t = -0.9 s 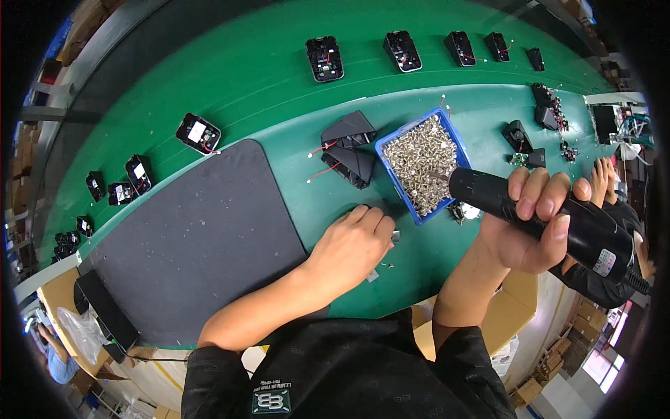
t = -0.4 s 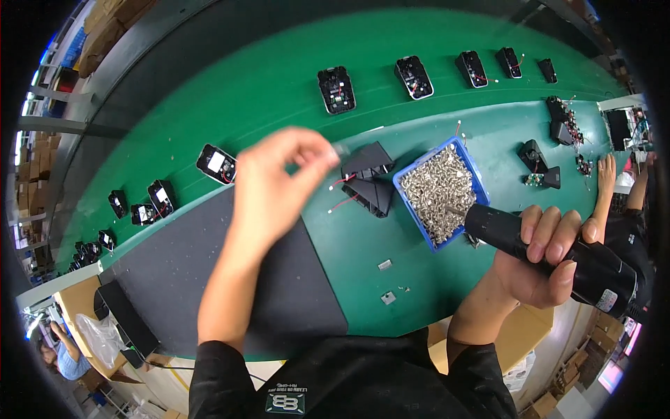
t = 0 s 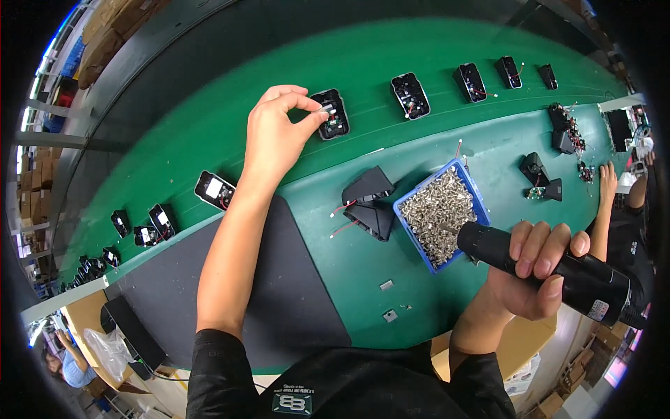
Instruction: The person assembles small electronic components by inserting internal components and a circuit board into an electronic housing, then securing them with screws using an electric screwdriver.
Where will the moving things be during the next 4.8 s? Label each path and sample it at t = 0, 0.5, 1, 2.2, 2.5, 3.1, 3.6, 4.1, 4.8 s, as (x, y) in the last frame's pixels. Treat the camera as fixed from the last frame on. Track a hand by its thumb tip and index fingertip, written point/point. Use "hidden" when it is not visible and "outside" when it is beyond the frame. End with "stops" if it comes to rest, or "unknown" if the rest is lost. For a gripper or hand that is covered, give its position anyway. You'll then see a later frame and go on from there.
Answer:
black electric screwdriver: (546, 270) (544, 268) (552, 283) (502, 366) (489, 366) (489, 363) (470, 336) (467, 327) (467, 324)
open black electronic housing: (330, 114) (315, 121) (359, 293) (364, 281) (364, 281) (364, 281) (366, 289) stops
small silver screw: hidden hidden hidden (367, 320) (352, 346) (351, 349) (350, 317) hidden hidden
left hand: (320, 116)/(313, 109) (309, 116)/(300, 103) (358, 291)/(356, 270) (344, 311)/(396, 305) (342, 320)/(393, 308) (340, 367)/(379, 288) (368, 307)/(369, 262) (372, 303)/(374, 257) (375, 301)/(382, 259)
right hand: (553, 291)/(580, 240) (553, 293)/(579, 245) (564, 316)/(598, 259) outside/(576, 397) outside/(567, 399) outside/(563, 400) (446, 373)/(480, 333) (439, 360)/(471, 324) (437, 359)/(471, 327)

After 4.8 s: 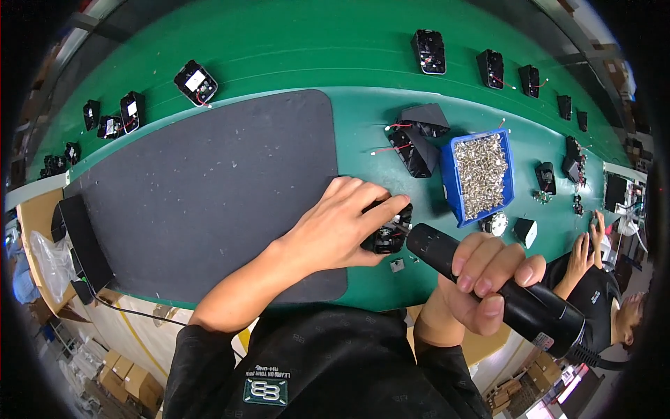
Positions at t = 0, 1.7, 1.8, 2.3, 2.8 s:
black electric screwdriver: (496, 285) (511, 137) (508, 132) (497, 126) (480, 120)
open black electronic housing: (388, 227) (273, 46) (267, 44) (266, 31) (266, 31)
black plastic shells with red wires: (418, 138) (418, 138) (418, 138) (421, 132) (394, 20)
left hand: (379, 250)/(406, 201) (280, 79)/(276, 22) (277, 78)/(268, 7) (407, 163)/(444, 118) (400, 44)/(400, 2)
right hand: (485, 311)/(526, 275) (513, 141)/(532, 124) (500, 137)/(516, 115) (508, 161)/(528, 122) (525, 68)/(543, 62)

